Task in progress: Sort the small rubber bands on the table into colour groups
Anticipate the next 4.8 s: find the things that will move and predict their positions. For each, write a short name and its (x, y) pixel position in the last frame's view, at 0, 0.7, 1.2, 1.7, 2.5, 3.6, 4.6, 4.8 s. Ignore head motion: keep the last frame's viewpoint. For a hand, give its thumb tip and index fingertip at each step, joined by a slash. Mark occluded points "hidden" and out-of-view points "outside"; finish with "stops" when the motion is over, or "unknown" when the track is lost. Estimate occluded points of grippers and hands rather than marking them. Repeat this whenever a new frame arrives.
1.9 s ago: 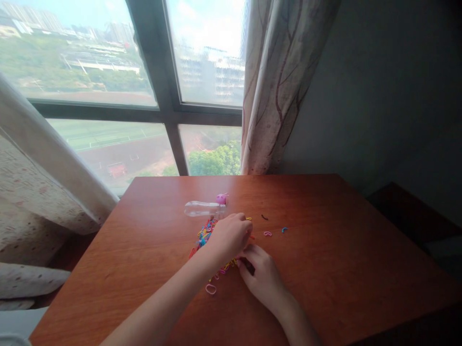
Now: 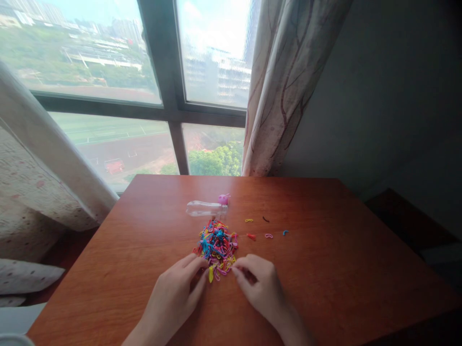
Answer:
pink rubber band: (232, 269) (269, 235) stops
yellow rubber band: (211, 274) (211, 274) (211, 274) (213, 272) (217, 269) (251, 219) stops
yellow rubber band: hidden hidden hidden hidden hidden (231, 262) (252, 221) (252, 219)
left hand: (205, 271)/(210, 275) (204, 271)/(207, 275) (206, 281)/(204, 289) (206, 272)/(207, 276) (212, 269)/(217, 273) (250, 217)/(247, 218) (203, 278)/(212, 281) (200, 282)/(207, 282)
right hand: (236, 267)/(235, 274) (271, 236)/(271, 239) (270, 236)/(269, 235) (265, 241)/(262, 240) (223, 274)/(217, 263) (236, 265)/(230, 266) (257, 225)/(254, 226) (256, 221)/(254, 222)

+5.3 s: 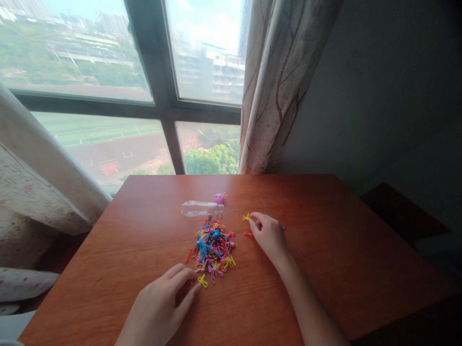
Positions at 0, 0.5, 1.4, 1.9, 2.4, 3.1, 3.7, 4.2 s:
yellow rubber band: (203, 282) (203, 282) (228, 246) (247, 214) (246, 217) (246, 217) hidden hidden
yellow rubber band: hidden hidden (232, 255) (233, 253) (237, 248) (249, 220) (246, 214) (246, 215)
left hand: (196, 285)/(198, 287) (196, 284)/(199, 292) (220, 250)/(224, 250) (243, 213)/(242, 218) (240, 214)/(238, 218) (210, 255)/(216, 257) (205, 263)/(212, 264) (209, 287)/(211, 286)
right hand: (252, 221)/(249, 218) (245, 241)/(241, 240) (234, 257)/(231, 259) (239, 256)/(232, 257) (241, 251)/(236, 251) (252, 223)/(251, 227) (250, 221)/(249, 221) (244, 250)/(239, 254)

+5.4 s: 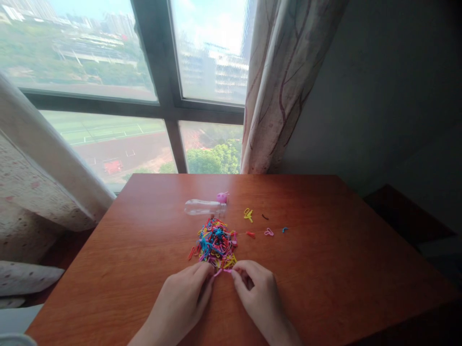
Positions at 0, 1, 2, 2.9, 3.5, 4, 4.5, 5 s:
pink rubber band: (228, 271) (268, 233) (270, 231) (270, 231) hidden hidden hidden hidden
pink rubber band: (218, 273) (221, 274) hidden (269, 230) (269, 230) (269, 230) hidden hidden
yellow rubber band: hidden hidden hidden (231, 262) (224, 264) (226, 267) (240, 238) (249, 214)
left hand: (209, 277)/(211, 283) (209, 281)/(214, 287) (269, 232)/(266, 233) (205, 267)/(208, 272) (213, 279)/(218, 282) (213, 277)/(216, 281) (210, 277)/(214, 283) (204, 273)/(209, 278)
right hand: (235, 272)/(232, 277) (272, 237)/(269, 237) (256, 264)/(251, 269) (242, 270)/(238, 269) (230, 270)/(227, 271) (234, 267)/(229, 269) (246, 237)/(243, 240) (254, 214)/(251, 214)

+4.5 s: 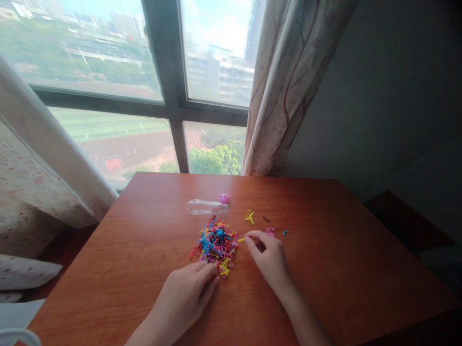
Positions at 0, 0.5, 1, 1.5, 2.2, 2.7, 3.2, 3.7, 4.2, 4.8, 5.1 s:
yellow rubber band: (242, 239) (251, 216) (250, 216) (250, 216) hidden hidden hidden hidden hidden hidden hidden
red rubber band: (218, 269) (217, 269) (217, 266) (216, 264) (239, 247) (252, 237) stops
left hand: (211, 277)/(214, 283) (205, 273)/(210, 278) (211, 271)/(223, 260) (211, 266)/(215, 267) (250, 233)/(251, 235) (237, 236)/(236, 239) (203, 259)/(205, 262) (203, 271)/(207, 271) (207, 273)/(214, 265) (205, 273)/(219, 262) (204, 276)/(218, 268)
right hand: (248, 238)/(244, 241) (255, 216)/(252, 215) (248, 249)/(241, 249) (245, 265)/(237, 267) (244, 267)/(235, 269) (244, 269)/(235, 271) (234, 272)/(231, 272) (238, 267)/(234, 258) (228, 270)/(221, 267) (229, 269)/(223, 270) (230, 271)/(224, 261)

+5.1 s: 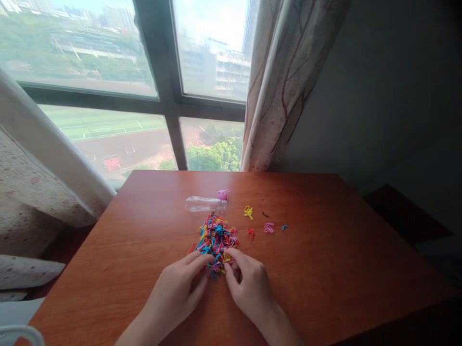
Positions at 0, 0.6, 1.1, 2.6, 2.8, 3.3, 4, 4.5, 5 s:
blue rubber band: hidden (215, 271) (219, 272) (282, 225) stops
pink rubber band: hidden hidden hidden (233, 262) (233, 262) (234, 263) (233, 263) (270, 228) (269, 229)
left hand: (203, 272)/(217, 264) (205, 269)/(218, 261) (204, 266)/(209, 262) (200, 268)/(204, 270) (202, 265)/(208, 266) (207, 270)/(213, 272) stops
right hand: (229, 267)/(222, 257) (217, 284)/(218, 285) (226, 275)/(223, 279) (267, 244)/(262, 244) (252, 254)/(246, 255) (239, 264)/(237, 267) (239, 266)/(234, 268) (273, 230)/(273, 232) (270, 232)/(268, 229)

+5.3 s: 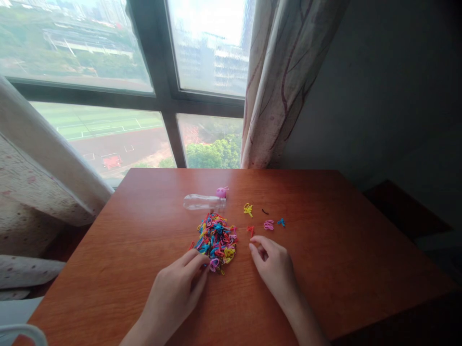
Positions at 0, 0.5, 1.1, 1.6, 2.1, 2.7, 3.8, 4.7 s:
yellow rubber band: (229, 254) (229, 254) (230, 256) (236, 252) (248, 214) (248, 210) (248, 210) hidden
pink rubber band: (214, 264) (214, 264) (214, 264) (214, 264) (214, 264) (214, 264) (213, 266) (263, 228)
left hand: (204, 269)/(209, 270) (207, 264)/(209, 266) (204, 266)/(208, 263) (205, 266)/(211, 265) (204, 268)/(212, 267) (202, 268)/(211, 265) (206, 268)/(216, 261) (256, 229)/(258, 231)
right hand: (253, 245)/(250, 244) (244, 255)/(239, 257) (236, 264)/(231, 264) (245, 256)/(241, 257) (252, 219)/(248, 219) (245, 238)/(242, 242) (226, 272)/(222, 276) (230, 273)/(226, 279)

